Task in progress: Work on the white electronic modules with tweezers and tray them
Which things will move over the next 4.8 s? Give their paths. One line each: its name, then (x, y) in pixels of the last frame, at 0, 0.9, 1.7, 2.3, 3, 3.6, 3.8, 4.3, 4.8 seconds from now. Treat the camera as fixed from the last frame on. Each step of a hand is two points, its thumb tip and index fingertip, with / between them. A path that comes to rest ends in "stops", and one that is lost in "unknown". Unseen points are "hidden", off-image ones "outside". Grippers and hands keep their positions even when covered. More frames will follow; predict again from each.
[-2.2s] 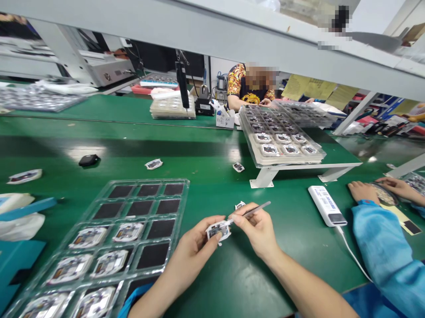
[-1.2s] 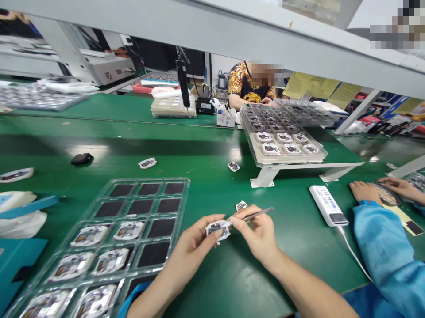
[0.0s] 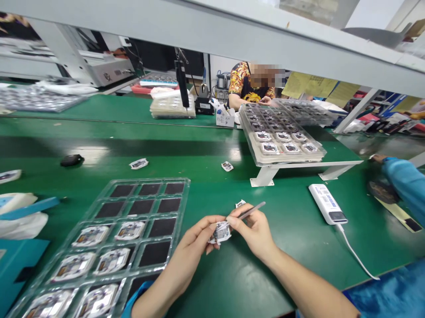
left hand: (219, 221)/(226, 222) (221, 229)/(228, 222) (223, 233)/(229, 223) (218, 223)/(226, 219) (219, 222)/(226, 222) (221, 228)/(230, 223) (222, 234)/(231, 224) (223, 234)/(231, 225) (215, 217)/(224, 219)
right hand: (228, 219)/(232, 220) (230, 216)/(234, 217) (229, 217)/(233, 220) (232, 215)/(234, 216) (229, 220)/(232, 221) (231, 216)/(234, 218) (231, 216)/(234, 219) (231, 216)/(233, 220) (236, 212)/(238, 209)

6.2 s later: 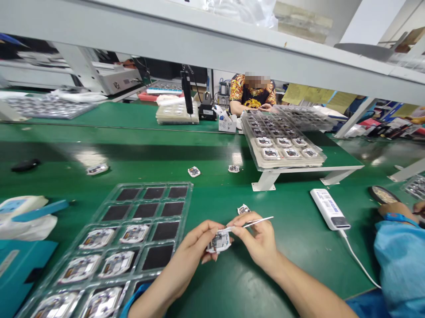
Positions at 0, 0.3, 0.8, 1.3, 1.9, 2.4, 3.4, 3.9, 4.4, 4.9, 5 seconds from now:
metal tweezers: (251, 223) (249, 225) (251, 222) (250, 221) (251, 221) (251, 226) (249, 231) (246, 233) (254, 224) (249, 219) (247, 220)
white electronic module: (220, 240) (221, 240) (222, 239) (228, 237) (227, 235) (232, 239) (199, 170) (192, 167) stops
white electronic module: (194, 171) (194, 171) (194, 171) (194, 171) (194, 171) (194, 171) (194, 171) (172, 167) (243, 204) (241, 235) (237, 235)
left hand: (225, 227)/(224, 235) (226, 227)/(224, 236) (225, 225)/(224, 236) (224, 226)/(224, 234) (224, 233)/(226, 232) (222, 227)/(223, 232) (201, 175)/(200, 168) (175, 166)/(171, 164) (219, 207)/(209, 202) (231, 246)/(228, 231) (231, 247)/(228, 232)

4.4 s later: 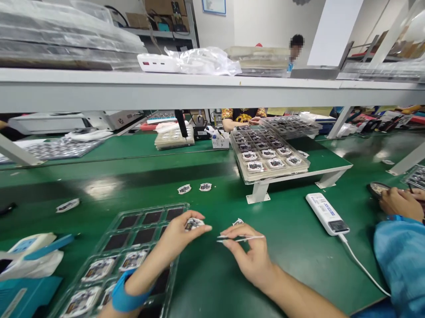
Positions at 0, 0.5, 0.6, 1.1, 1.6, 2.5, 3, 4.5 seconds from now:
metal tweezers: (240, 238) (238, 234) (236, 235) (233, 246) (237, 231) (240, 231) (239, 230) (239, 235)
white electronic module: (194, 224) (209, 251) (207, 251) (197, 256) (195, 247) (200, 245) stops
left hand: (211, 225)/(203, 221) (224, 264)/(222, 248) (224, 264)/(222, 250) (224, 262)/(221, 251) (214, 240)/(217, 243) (214, 237)/(217, 244) (220, 248)/(216, 243) (217, 241)/(217, 241)
right hand: (226, 240)/(225, 240) (221, 240)/(223, 239) (220, 241)/(222, 240) (215, 252)/(215, 254) (222, 236)/(224, 236) (222, 236)/(226, 237) (223, 233)/(227, 235) (222, 239)/(223, 240)

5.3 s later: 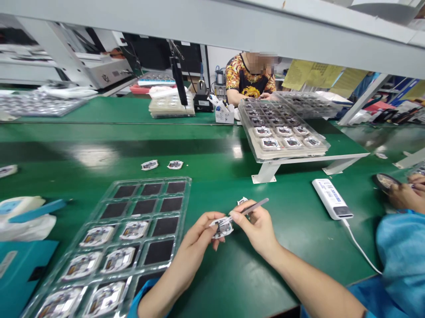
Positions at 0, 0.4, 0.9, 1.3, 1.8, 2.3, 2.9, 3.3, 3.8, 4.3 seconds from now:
metal tweezers: (248, 210) (248, 209) (248, 211) (249, 213) (249, 213) (252, 219) (248, 219) (249, 215) (257, 213) (248, 216)
white electronic module: (222, 227) (224, 227) (223, 228) (221, 230) (222, 230) (152, 206) (134, 208) (124, 208) (111, 209) (111, 209)
white electronic module: (175, 164) (175, 164) (175, 164) (175, 164) (175, 164) (175, 164) (175, 164) (115, 165) (197, 212) (226, 231)
left hand: (220, 220)/(225, 220) (223, 226)/(226, 220) (224, 228)/(228, 219) (223, 230)/(228, 220) (224, 223)/(228, 222) (166, 205)/(161, 197) (148, 173)/(143, 167) (156, 163)/(153, 157) (212, 209)/(210, 192) (233, 231)/(234, 220)
right hand: (231, 213)/(233, 214) (230, 214)/(234, 214) (231, 215)/(235, 217) (231, 217)/(234, 219) (231, 218)/(234, 218) (239, 221)/(241, 221) (237, 220)/(235, 221) (235, 218)/(234, 219) (243, 214)/(243, 214) (229, 221)/(229, 222)

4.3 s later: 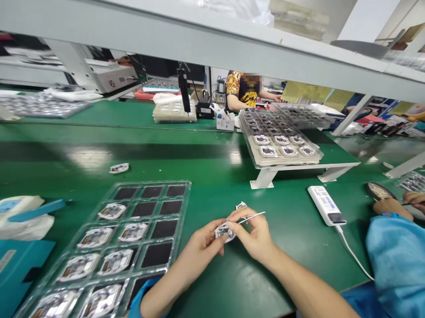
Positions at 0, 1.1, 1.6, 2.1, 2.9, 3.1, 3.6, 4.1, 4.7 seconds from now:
left hand: (232, 234)/(233, 224) (220, 225)/(226, 221) (226, 228)/(227, 219) (225, 231)/(228, 222) (222, 229)/(228, 221) (221, 230)/(227, 222) (221, 228)/(227, 222) (223, 223)/(225, 223) (219, 220)/(226, 220)
right hand: (228, 224)/(229, 224) (231, 216)/(233, 219) (233, 214)/(235, 216) (232, 214)/(236, 215) (231, 216)/(235, 216) (231, 217)/(234, 218) (233, 216)/(236, 217) (232, 219)/(233, 220) (229, 220)/(232, 220)

